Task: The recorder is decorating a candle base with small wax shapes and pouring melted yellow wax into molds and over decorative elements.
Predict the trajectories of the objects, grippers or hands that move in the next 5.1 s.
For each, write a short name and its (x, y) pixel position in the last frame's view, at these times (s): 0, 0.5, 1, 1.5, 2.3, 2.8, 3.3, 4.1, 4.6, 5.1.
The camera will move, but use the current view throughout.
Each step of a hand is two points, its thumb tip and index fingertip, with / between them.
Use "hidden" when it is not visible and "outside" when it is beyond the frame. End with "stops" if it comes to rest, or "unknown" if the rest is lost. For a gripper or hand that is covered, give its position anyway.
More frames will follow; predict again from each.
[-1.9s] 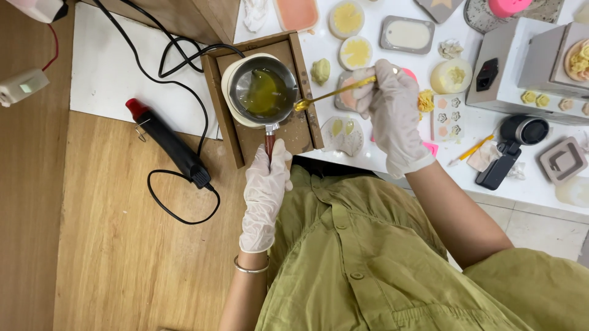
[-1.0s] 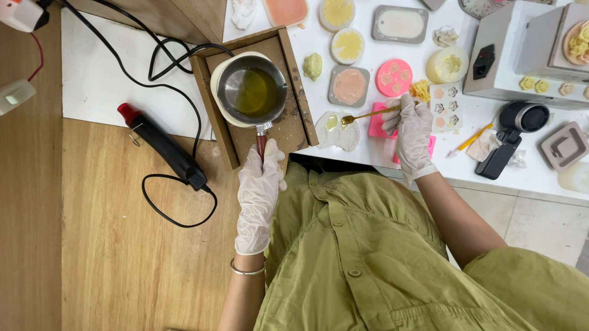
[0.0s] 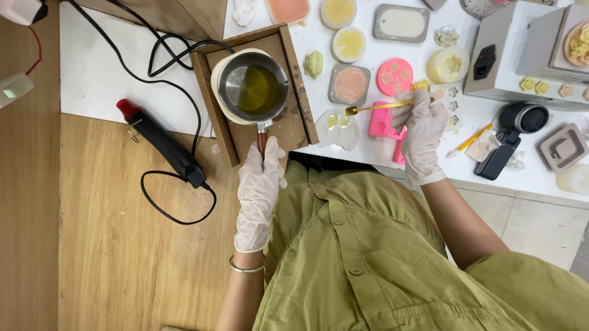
long gold spoon: (387, 106) (299, 78) (309, 81) (369, 108) (357, 119) (362, 101) (294, 70) (360, 91) (352, 107) (354, 105)
right hand: (415, 90)/(399, 99) (327, 49)/(315, 63) (346, 47)/(330, 67) (403, 82)/(384, 96) (375, 105)/(365, 114) (388, 86)/(372, 93) (306, 38)/(298, 56) (387, 56)/(374, 74) (368, 84)/(360, 97) (367, 82)/(361, 95)

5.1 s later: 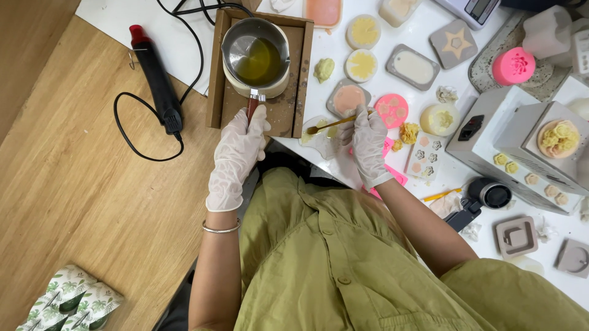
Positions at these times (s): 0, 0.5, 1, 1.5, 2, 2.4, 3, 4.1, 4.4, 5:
long gold spoon: (341, 121) (338, 123) (328, 130) (350, 85) (295, 55) (327, 65) (332, 123) (308, 42) (293, 52) (349, 98)
right hand: (358, 105)/(349, 115) (355, 109)/(348, 118) (341, 118)/(334, 124) (379, 75)/(364, 81) (318, 27)/(308, 41) (368, 37)/(347, 53) (354, 105)/(345, 116) (352, 14)/(332, 28) (313, 23)/(302, 38) (384, 74)/(366, 86)

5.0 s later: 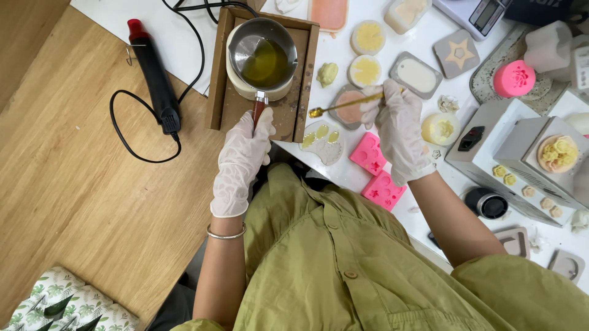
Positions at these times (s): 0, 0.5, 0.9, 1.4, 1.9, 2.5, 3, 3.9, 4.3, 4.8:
long gold spoon: (355, 102) (354, 140) (351, 140) (353, 138) (318, 59) (353, 87) (358, 141) (361, 133) (315, 61) (334, 70)
right hand: (391, 80)/(373, 91) (378, 124)/(366, 132) (372, 127)/(361, 134) (371, 129)/(362, 131) (353, 38)/(338, 46) (394, 69)/(373, 80) (384, 126)/(371, 134) (382, 121)/(370, 124) (351, 42)/(335, 49) (377, 47)/(356, 62)

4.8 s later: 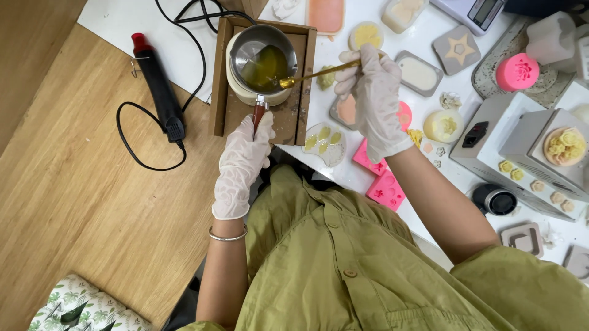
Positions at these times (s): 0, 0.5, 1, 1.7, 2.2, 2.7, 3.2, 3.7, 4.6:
long gold spoon: (329, 71) (368, 138) (366, 141) (371, 140) (376, 89) (312, 58) (359, 86) (370, 148) (361, 152)
right hand: (371, 45)/(352, 61) (400, 119)/(385, 129) (387, 130)/(377, 137) (388, 130)/(378, 134) (416, 77)/(394, 85) (335, 31)/(323, 46) (398, 63)/(378, 77) (394, 133)/(381, 142) (375, 137)/(367, 144)

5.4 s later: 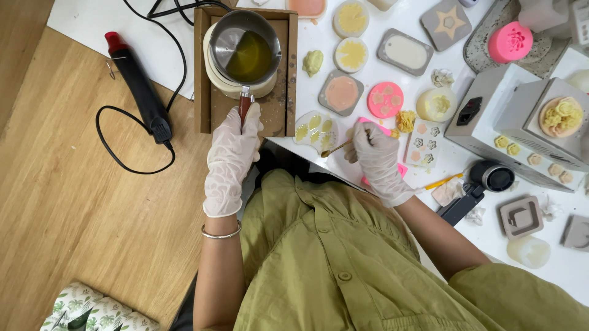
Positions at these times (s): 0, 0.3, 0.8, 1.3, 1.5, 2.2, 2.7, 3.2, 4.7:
long gold spoon: (343, 145) (361, 74) (292, 57) (351, 90) (367, 123) (362, 137) (365, 119) (299, 58) (361, 141)
right hand: (355, 125)/(349, 135) (405, 62)/(382, 74) (314, 31)/(300, 46) (393, 68)/(369, 80) (402, 103)/(381, 114) (381, 128)/(370, 134) (386, 109)/(374, 115) (325, 33)/(310, 44) (384, 130)/(373, 136)

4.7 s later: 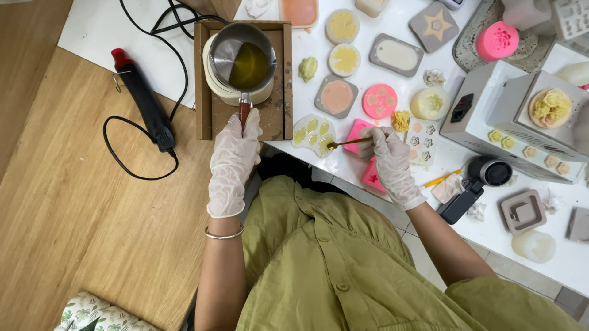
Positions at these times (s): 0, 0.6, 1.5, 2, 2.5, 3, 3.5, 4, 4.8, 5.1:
long gold spoon: (356, 141) (363, 101) (325, 66) (363, 133) (364, 137) (351, 151) (341, 90) (279, 75) (250, 56) (250, 56)
small steel saucepan with wooden handle: (242, 58) (242, 57) (244, 54) (248, 58) (254, 61) (254, 61) (250, 62) (242, 65) (227, 60) (224, 63)
yellow-green wax lump: (308, 68) (308, 68) (308, 68) (308, 68) (308, 68) (308, 68) (308, 68) (313, 55) (320, 37) (236, 55)
right hand: (378, 129)/(368, 136) (393, 95)/(376, 97) (365, 45)/(341, 59) (393, 117)/(376, 126) (387, 128)/(376, 133) (366, 149)/(360, 148) (390, 82)/(365, 86) (308, 49)/(297, 59) (306, 63)/(307, 35) (222, 60)/(235, 27)

